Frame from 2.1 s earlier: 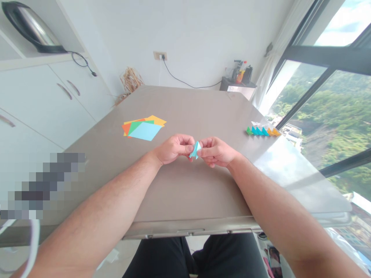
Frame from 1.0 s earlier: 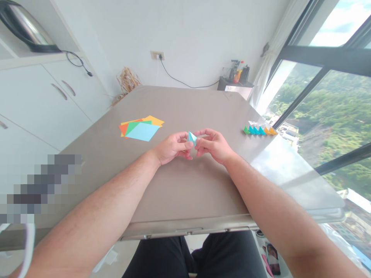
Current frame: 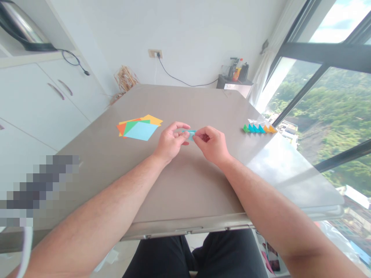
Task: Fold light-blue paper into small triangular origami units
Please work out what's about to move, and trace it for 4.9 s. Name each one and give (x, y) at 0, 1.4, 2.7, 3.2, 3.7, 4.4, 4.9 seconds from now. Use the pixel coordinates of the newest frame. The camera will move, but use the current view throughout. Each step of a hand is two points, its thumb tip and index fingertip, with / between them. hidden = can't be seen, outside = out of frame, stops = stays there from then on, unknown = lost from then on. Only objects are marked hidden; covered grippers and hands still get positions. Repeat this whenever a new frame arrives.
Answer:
folded light-blue paper: (191, 134) (190, 142) (184, 137) (191, 133) (191, 134) (191, 133) (191, 136)
left hand: (192, 132)/(188, 129) (194, 137)/(190, 140) (192, 138)/(192, 136) (190, 135)/(188, 130) (191, 134)/(187, 128) (192, 134)/(188, 130) (192, 135)/(190, 135)

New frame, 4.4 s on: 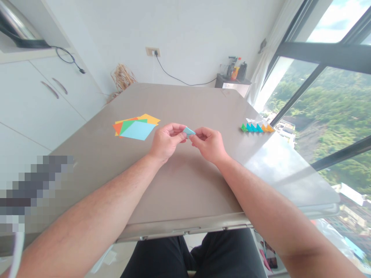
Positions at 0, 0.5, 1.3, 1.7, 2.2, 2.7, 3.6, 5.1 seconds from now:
folded light-blue paper: (189, 132) (189, 135) (189, 139) (189, 139) (189, 136) (190, 133) (191, 139) (188, 136)
left hand: (190, 133)/(186, 129) (190, 134)/(188, 134) (191, 136)/(188, 135) (191, 137)/(189, 135) (192, 140)/(190, 131) (191, 135)/(188, 132) (191, 136)/(185, 139) (196, 140)/(191, 131)
right hand: (190, 136)/(192, 140) (189, 137)/(192, 141) (192, 139)/(193, 143) (190, 138)/(192, 142) (191, 136)/(194, 141) (192, 135)/(197, 142) (191, 142)/(195, 148) (193, 138)/(190, 135)

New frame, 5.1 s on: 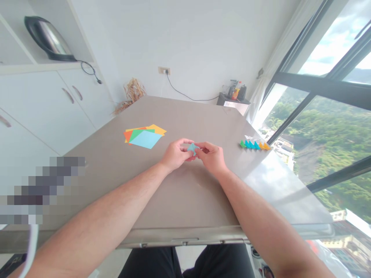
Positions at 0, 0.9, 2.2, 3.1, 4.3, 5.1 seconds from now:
left hand: (199, 152)/(195, 143) (197, 150)/(197, 146) (193, 148)/(192, 147) (195, 148)/(192, 145) (196, 149)/(191, 151) (196, 149)/(193, 151)

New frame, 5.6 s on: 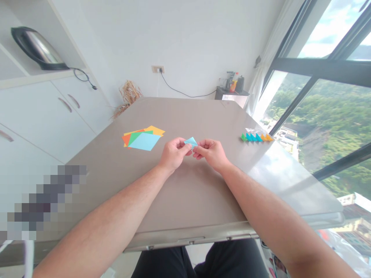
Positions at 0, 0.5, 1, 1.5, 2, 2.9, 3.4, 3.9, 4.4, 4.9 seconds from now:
left hand: (193, 145)/(190, 147) (189, 142)/(187, 144) (193, 144)/(190, 138) (193, 148)/(190, 146) (194, 146)/(190, 146) (195, 147)/(191, 146) (196, 147)/(193, 146) (194, 147)/(192, 149) (194, 148)/(190, 149) (196, 144)/(193, 144)

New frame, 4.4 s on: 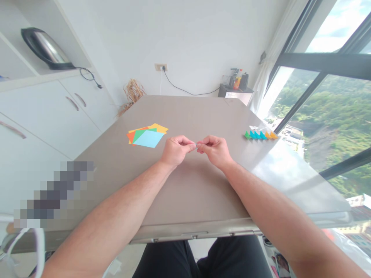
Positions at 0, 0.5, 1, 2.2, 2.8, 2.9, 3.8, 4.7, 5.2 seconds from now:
left hand: (197, 145)/(193, 146) (199, 141)/(196, 141) (200, 141)/(198, 139) (201, 144)/(198, 139) (193, 136)/(189, 139) (193, 138)/(189, 137) (199, 141)/(198, 137) (198, 141)/(197, 137) (196, 140)/(195, 135)
right hand: (196, 146)/(199, 147) (200, 141)/(199, 141) (196, 145)/(197, 146) (201, 144)/(199, 143) (198, 146)/(191, 144) (197, 147)/(191, 144) (194, 146)/(196, 148) (197, 146)/(193, 145) (196, 146)/(192, 144)

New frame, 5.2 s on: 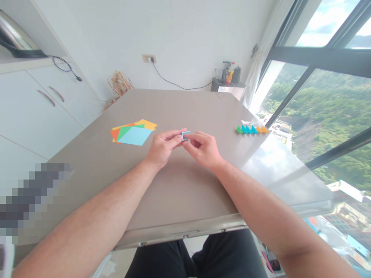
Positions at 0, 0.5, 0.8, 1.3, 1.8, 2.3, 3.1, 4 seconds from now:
folded light-blue paper: (185, 136) (184, 139) (184, 140) (187, 142) (187, 145) (182, 144) (183, 146) (186, 139)
left hand: (185, 136)/(185, 131) (185, 137)/(189, 135) (186, 138)/(189, 138) (187, 142)/(185, 140) (188, 141)/(185, 139) (184, 131)/(181, 142) (186, 140)/(184, 143) (191, 146)/(190, 144)
right hand: (185, 142)/(181, 140) (189, 140)/(184, 142) (190, 139)/(187, 142) (190, 144)/(187, 146) (191, 145)/(186, 145) (191, 146)/(183, 147) (191, 146)/(183, 150) (188, 141)/(188, 139)

